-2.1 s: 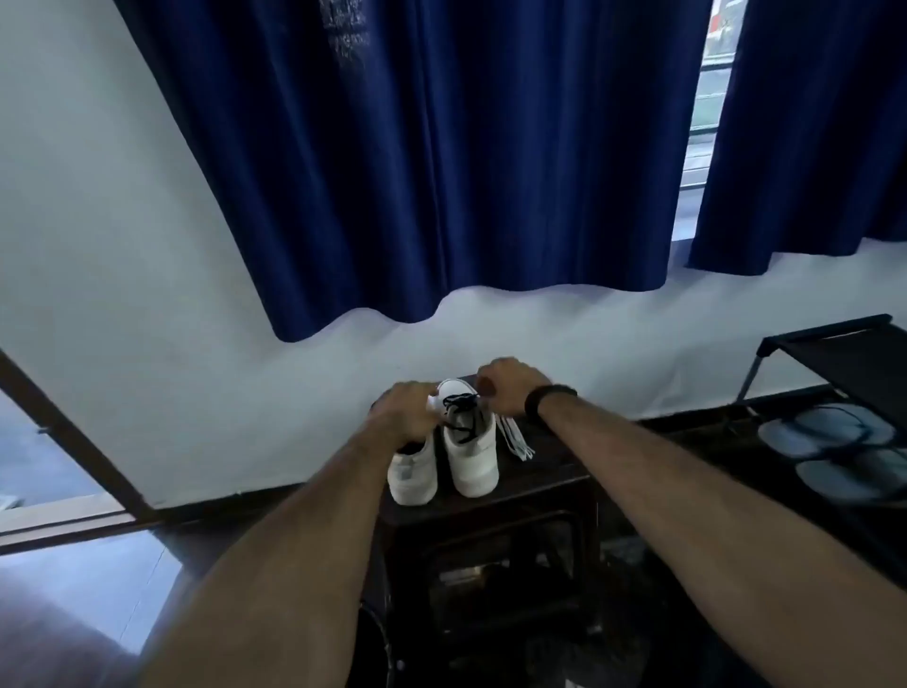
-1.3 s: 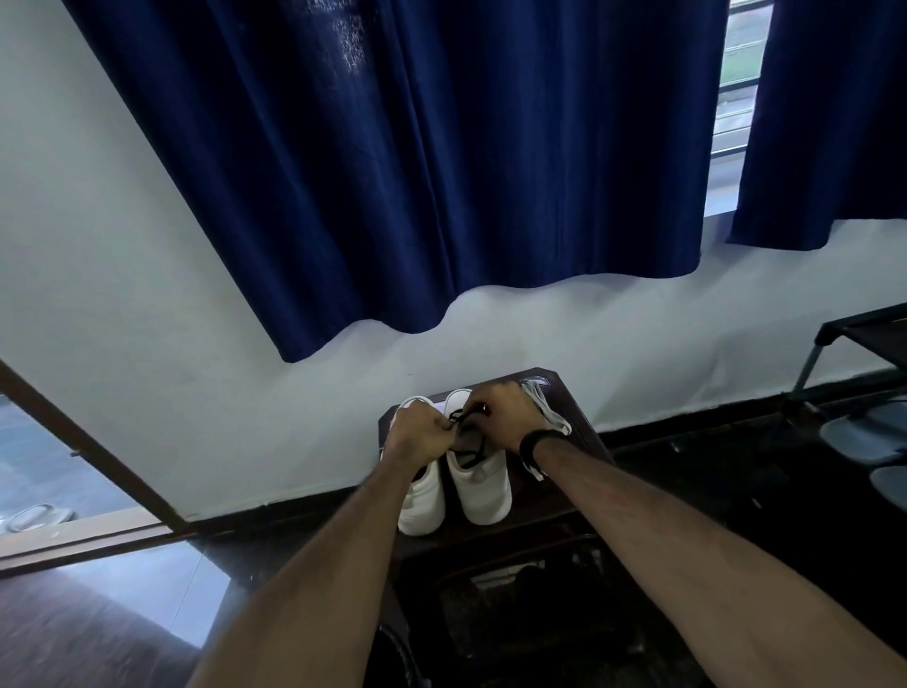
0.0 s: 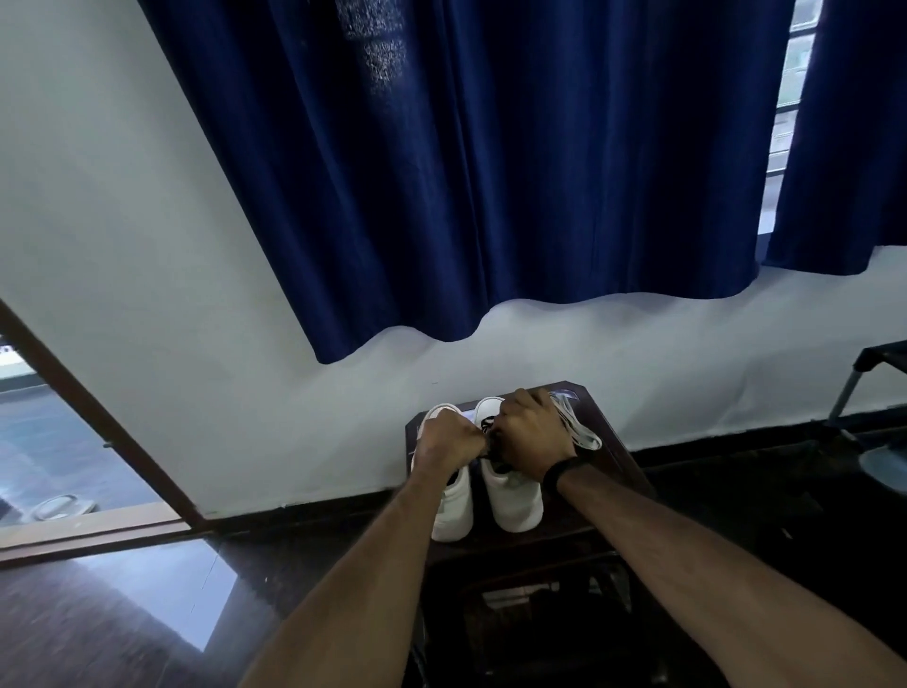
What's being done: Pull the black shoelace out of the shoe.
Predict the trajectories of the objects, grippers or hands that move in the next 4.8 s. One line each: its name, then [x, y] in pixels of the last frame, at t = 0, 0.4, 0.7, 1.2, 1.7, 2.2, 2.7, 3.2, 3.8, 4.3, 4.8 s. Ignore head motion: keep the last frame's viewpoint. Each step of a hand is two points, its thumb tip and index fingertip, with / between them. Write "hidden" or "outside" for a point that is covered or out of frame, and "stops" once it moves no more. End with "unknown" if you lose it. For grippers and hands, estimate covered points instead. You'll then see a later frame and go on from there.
black shoelace: [490, 434] [504, 428] [493, 432] [501, 426] [506, 410] [534, 400] [519, 429] [514, 430] [508, 425] [502, 426] [500, 429]
left hand: [484, 442]/[476, 442] [486, 443]/[489, 450] [484, 440]/[478, 445] [489, 437]/[480, 451] [496, 432]/[475, 460] [504, 446]/[516, 424] [502, 434]/[493, 443] [489, 415]/[502, 424] [505, 397]/[503, 415] [474, 399]/[473, 416] [462, 404]/[445, 382]
right hand: [503, 451]/[506, 443] [531, 408]/[523, 397] [508, 434]/[517, 432] [509, 420]/[492, 396] [518, 396]/[514, 396] [532, 338]/[524, 355] [540, 436]/[543, 432] [526, 438]/[525, 432] [546, 439]/[531, 429] [529, 435]/[529, 425] [532, 437]/[520, 428]

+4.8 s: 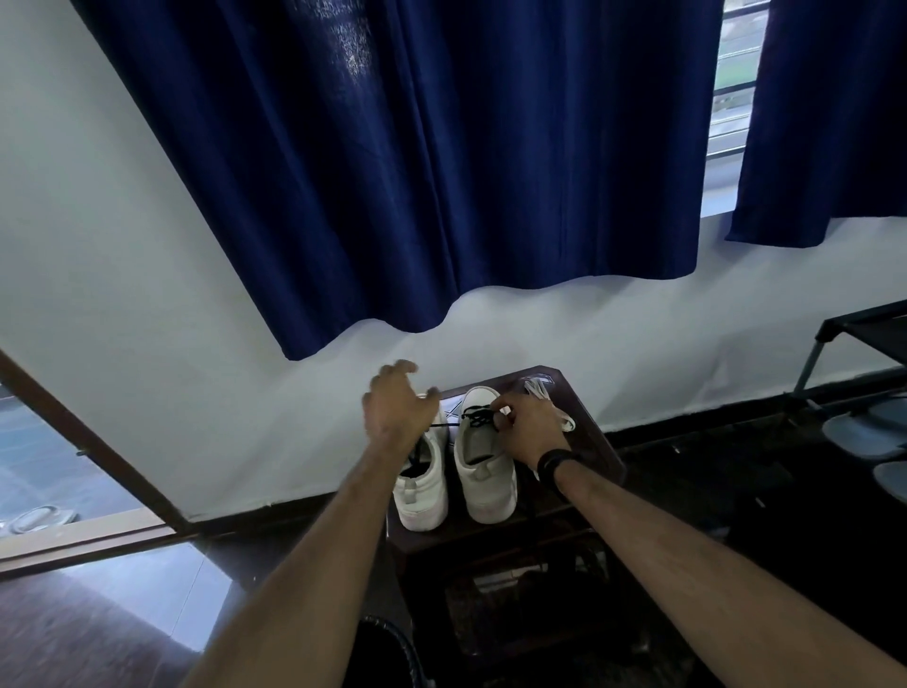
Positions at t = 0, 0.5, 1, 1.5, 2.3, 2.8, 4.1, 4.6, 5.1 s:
black shoelace: [472, 416] [497, 415] [482, 412] [476, 412] [486, 412] [458, 416] [467, 427] [498, 406] [471, 411]
left hand: [433, 393]/[416, 371] [487, 412]/[488, 421] [474, 400]/[469, 405] [461, 396]/[460, 410] [475, 404]/[471, 410] [377, 370]/[377, 366] [455, 437]/[458, 437] stops
right hand: [504, 422]/[492, 413] [507, 421]/[513, 410] [503, 418]/[504, 411] [502, 417]/[500, 413] [496, 419]/[503, 412] [494, 419]/[497, 412] [476, 429]/[486, 432] [526, 381]/[524, 365] [484, 400]/[483, 401]

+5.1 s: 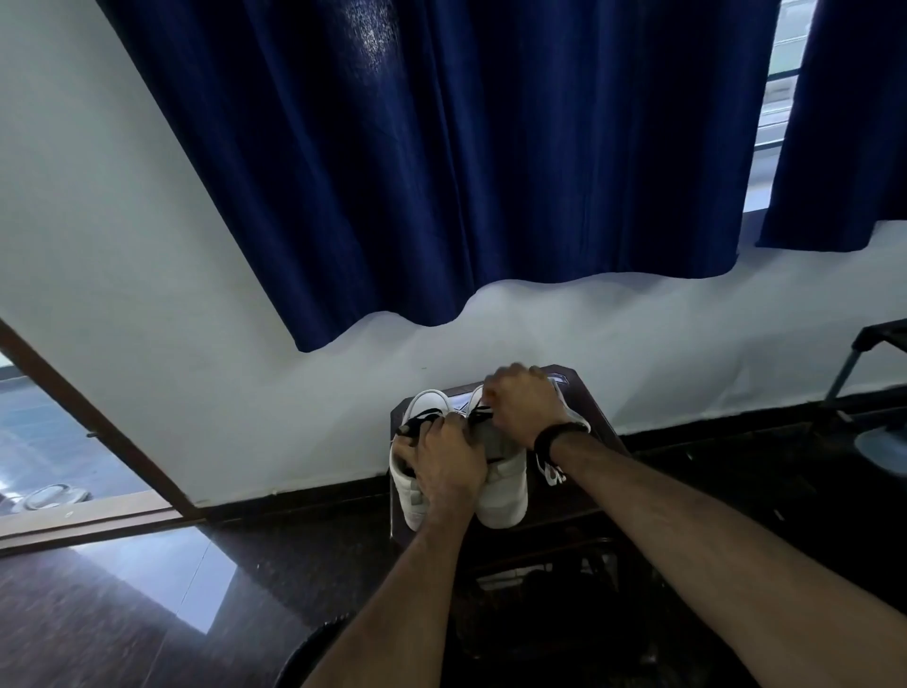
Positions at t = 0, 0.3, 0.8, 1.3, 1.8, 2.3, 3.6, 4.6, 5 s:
black shoelace: [482, 410] [534, 379] [504, 411] [501, 412] [469, 396] [493, 413] [455, 411] [500, 401] [476, 407]
left hand: [463, 435]/[466, 434] [464, 439]/[464, 420] [486, 426]/[490, 426] [492, 415]/[484, 423] [434, 357]/[440, 364] [488, 423]/[485, 417] [407, 348]/[410, 343] [467, 435]/[465, 423] [465, 440]/[462, 433]
right hand: [496, 399]/[494, 400] [553, 319]/[547, 325] [533, 420]/[535, 415] [516, 422]/[518, 428] [516, 421]/[521, 433] [514, 418]/[519, 426] [514, 416]/[523, 423] [520, 393]/[522, 380] [486, 398]/[485, 398]

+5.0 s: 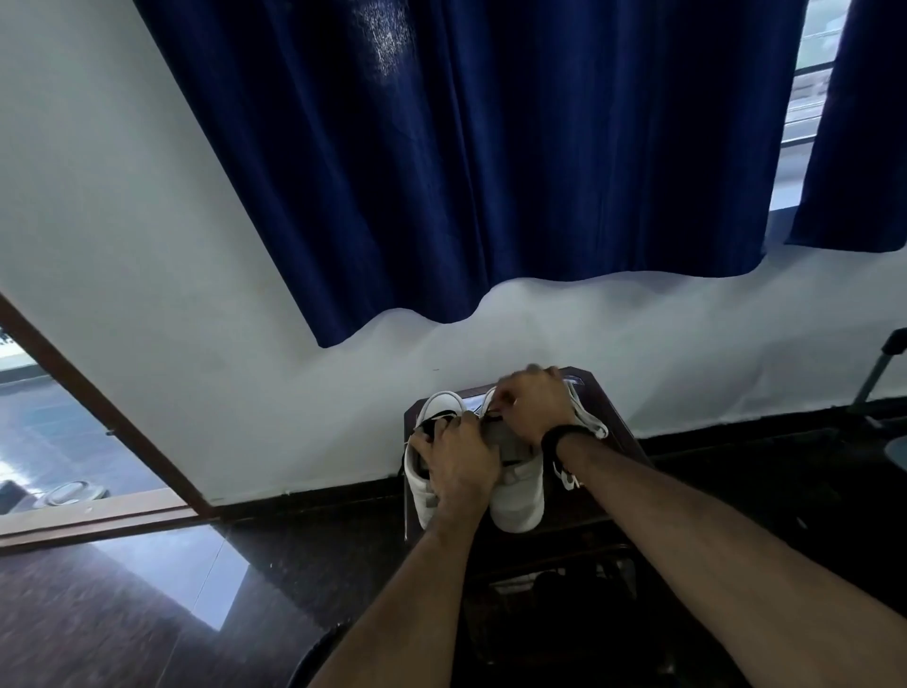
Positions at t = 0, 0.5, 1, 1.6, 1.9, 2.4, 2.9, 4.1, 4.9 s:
black shoelace: [492, 409] [492, 417] [552, 361] [512, 411] [524, 414] [510, 406] [496, 414] [492, 387] [500, 413]
left hand: [481, 442]/[477, 435] [478, 437]/[477, 435] [480, 444]/[475, 432] [499, 426]/[504, 421] [514, 432]/[517, 422] [508, 392]/[514, 396] [485, 397]/[477, 417] [451, 373]/[466, 365] [481, 438]/[478, 421]
right hand: [502, 400]/[501, 400] [496, 424]/[485, 410] [550, 319]/[546, 321] [525, 425]/[533, 427] [528, 434]/[534, 432] [534, 427]/[539, 428] [537, 431]/[538, 425] [536, 432]/[524, 413] [523, 430]/[507, 402]

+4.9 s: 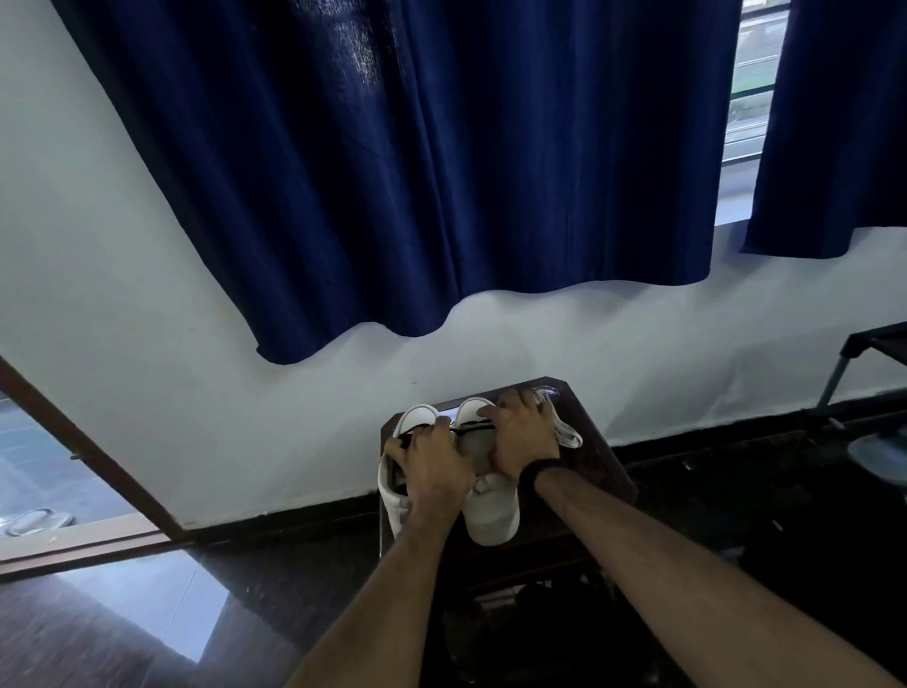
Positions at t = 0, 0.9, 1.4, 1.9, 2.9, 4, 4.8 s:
left hand: [455, 451]/[453, 434] [458, 450]/[451, 432] [455, 453]/[449, 435] [454, 450]/[449, 436] [456, 450]/[450, 440] [474, 444]/[473, 406] [470, 402]/[460, 408]
right hand: [497, 441]/[481, 414] [468, 434]/[471, 424] [478, 420]/[484, 420] [479, 423]/[470, 406] [479, 397]/[480, 399] [507, 407]/[525, 390] [488, 430]/[496, 435]

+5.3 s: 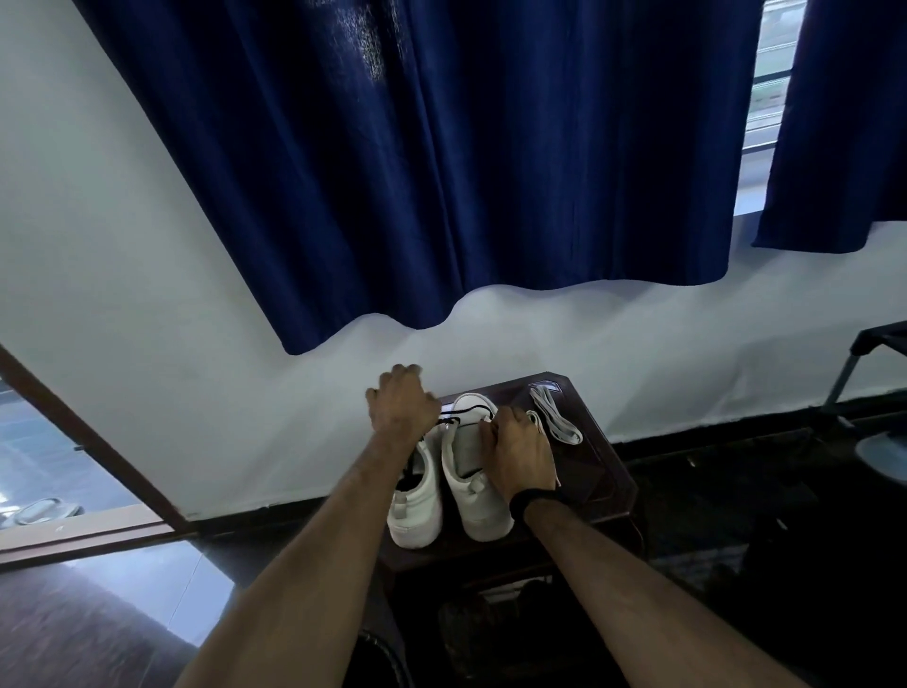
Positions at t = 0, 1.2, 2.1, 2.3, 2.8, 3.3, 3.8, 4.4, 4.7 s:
black shoelace: [461, 411] [463, 413] [420, 353] [416, 353] [434, 357] [416, 329] [410, 328] [386, 384] [288, 453]
left hand: [427, 396]/[417, 370] [457, 417]/[439, 395] [428, 246]/[439, 271] [422, 249]/[433, 270] [447, 381]/[445, 398] [382, 261]/[403, 277] [428, 368]/[435, 376] [382, 391]/[393, 382] [291, 457]/[303, 454]
right hand: [485, 422]/[498, 426] [494, 419]/[504, 423] [439, 409]/[450, 393] [435, 385]/[430, 397] [435, 315]/[419, 316] [430, 387]/[429, 400] [408, 262]/[389, 268] [405, 387]/[410, 399] [292, 480]/[320, 482]

